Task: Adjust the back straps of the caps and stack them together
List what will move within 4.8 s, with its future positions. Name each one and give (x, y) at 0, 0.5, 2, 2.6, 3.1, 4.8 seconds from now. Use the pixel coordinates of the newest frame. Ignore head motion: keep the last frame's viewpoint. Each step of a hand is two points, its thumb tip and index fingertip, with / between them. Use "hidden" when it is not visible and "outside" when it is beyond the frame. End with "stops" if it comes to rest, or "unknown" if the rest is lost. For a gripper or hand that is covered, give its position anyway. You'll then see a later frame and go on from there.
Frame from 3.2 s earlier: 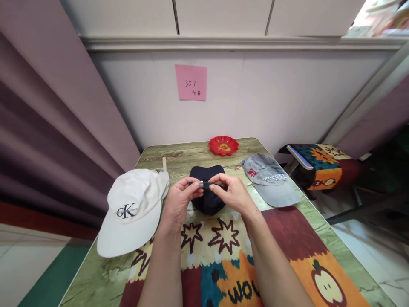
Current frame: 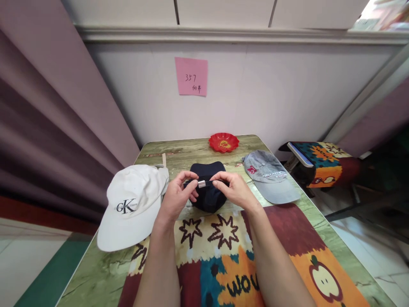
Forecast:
navy blue baseball cap: (208, 188) (208, 189) (208, 190) (206, 181) (205, 193) (207, 197)
left hand: (201, 182)/(199, 179) (204, 186)/(203, 185) (179, 180)/(182, 178) (185, 180)/(185, 172) (160, 170)/(187, 162) (156, 179)/(194, 165)
right hand: (215, 183)/(211, 184) (212, 183)/(210, 186) (237, 170)/(229, 170) (228, 177)/(223, 173) (226, 166)/(221, 166) (230, 173)/(219, 170)

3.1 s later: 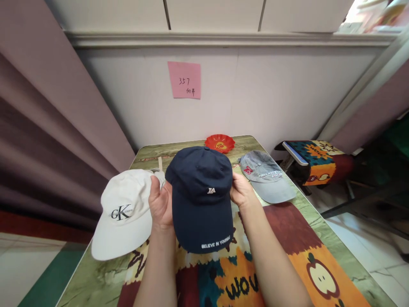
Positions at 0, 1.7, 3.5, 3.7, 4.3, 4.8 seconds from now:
navy blue baseball cap: (201, 196) (203, 200) (216, 225) (216, 220) (252, 181) (266, 170)
left hand: (154, 175)/(182, 166) (150, 184)/(189, 168) unknown
right hand: (222, 168)/(217, 168) (225, 175)/(215, 172) (267, 280)/(258, 258) (270, 260)/(256, 254) (287, 182)/(281, 180) (284, 181)/(286, 181)

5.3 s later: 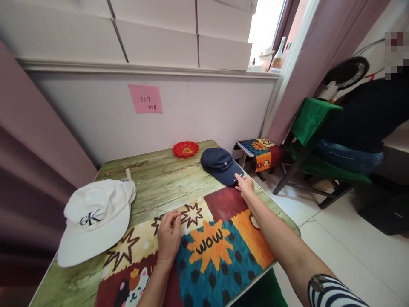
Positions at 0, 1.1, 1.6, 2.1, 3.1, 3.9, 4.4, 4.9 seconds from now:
white CK logo cap: (96, 218) (96, 218) (98, 219) (83, 217) (181, 205) (182, 198) stops
left hand: (180, 216)/(181, 217) (179, 221)/(178, 217) (111, 212)/(98, 214) (63, 207)/(64, 209) (137, 192)/(159, 195) (162, 199)/(162, 198) (178, 196)/(175, 184) (169, 199)/(169, 193)
right hand: (236, 174)/(239, 176) (208, 190)/(214, 181) (184, 194)/(183, 194) (182, 197)/(181, 199) (193, 173)/(175, 181) (197, 175)/(194, 176) (191, 208)/(190, 197) (190, 179)/(188, 181)

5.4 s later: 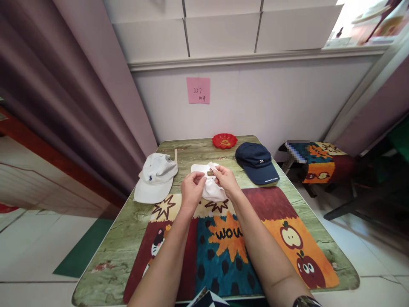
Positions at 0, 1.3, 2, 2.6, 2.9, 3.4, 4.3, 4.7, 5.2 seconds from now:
left hand: (207, 178)/(205, 176) (201, 174)/(196, 174) (201, 174)/(198, 174) (202, 174)/(199, 174) (206, 176)/(203, 177) (209, 178)/(205, 178) (209, 173)/(212, 174) (203, 174)/(202, 177) (196, 173)/(197, 176)
right hand: (211, 170)/(211, 171) (209, 171)/(208, 172) (208, 175)/(209, 178) (214, 174)/(213, 175) (213, 176)/(212, 178) (211, 175)/(212, 179) (210, 176)/(212, 178) (220, 178)/(221, 182) (227, 168)/(222, 171)

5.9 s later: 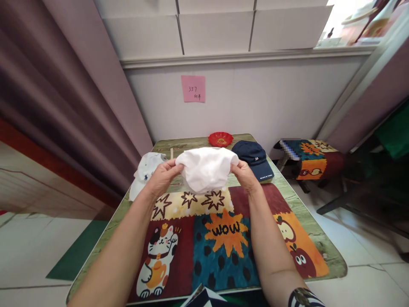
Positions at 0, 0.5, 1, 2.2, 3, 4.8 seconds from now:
white CK logo cap: (206, 169) (199, 192) (212, 183) (229, 140) (252, 154) (252, 157)
left hand: (185, 167)/(188, 164) (172, 168)/(191, 163) (185, 170)/(198, 167) (202, 194)/(202, 194) (202, 193)/(204, 196) (205, 195)/(205, 198)
right hand: (226, 166)/(222, 163) (217, 160)/(206, 164) (229, 155)/(211, 156) (243, 148)/(244, 143) (267, 164)/(269, 163) (262, 169)/(270, 172)

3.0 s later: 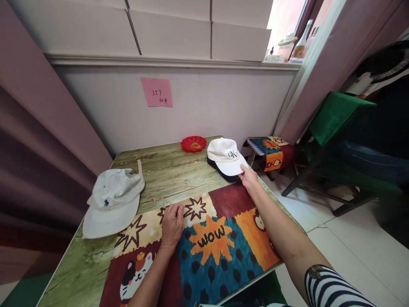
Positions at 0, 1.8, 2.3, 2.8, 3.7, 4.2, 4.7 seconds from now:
light grey polo logo cap: (114, 201) (114, 201) (114, 201) (114, 201) (114, 201) (116, 202) (119, 191)
left hand: (182, 207)/(185, 210) (185, 208)/(186, 211) (186, 211)/(188, 213) (185, 214)/(188, 216) (170, 212)/(167, 208) (109, 197)/(107, 199) (106, 170)/(106, 174)
right hand: (241, 165)/(242, 163) (237, 170)/(244, 171) (237, 171)/(244, 174) unknown

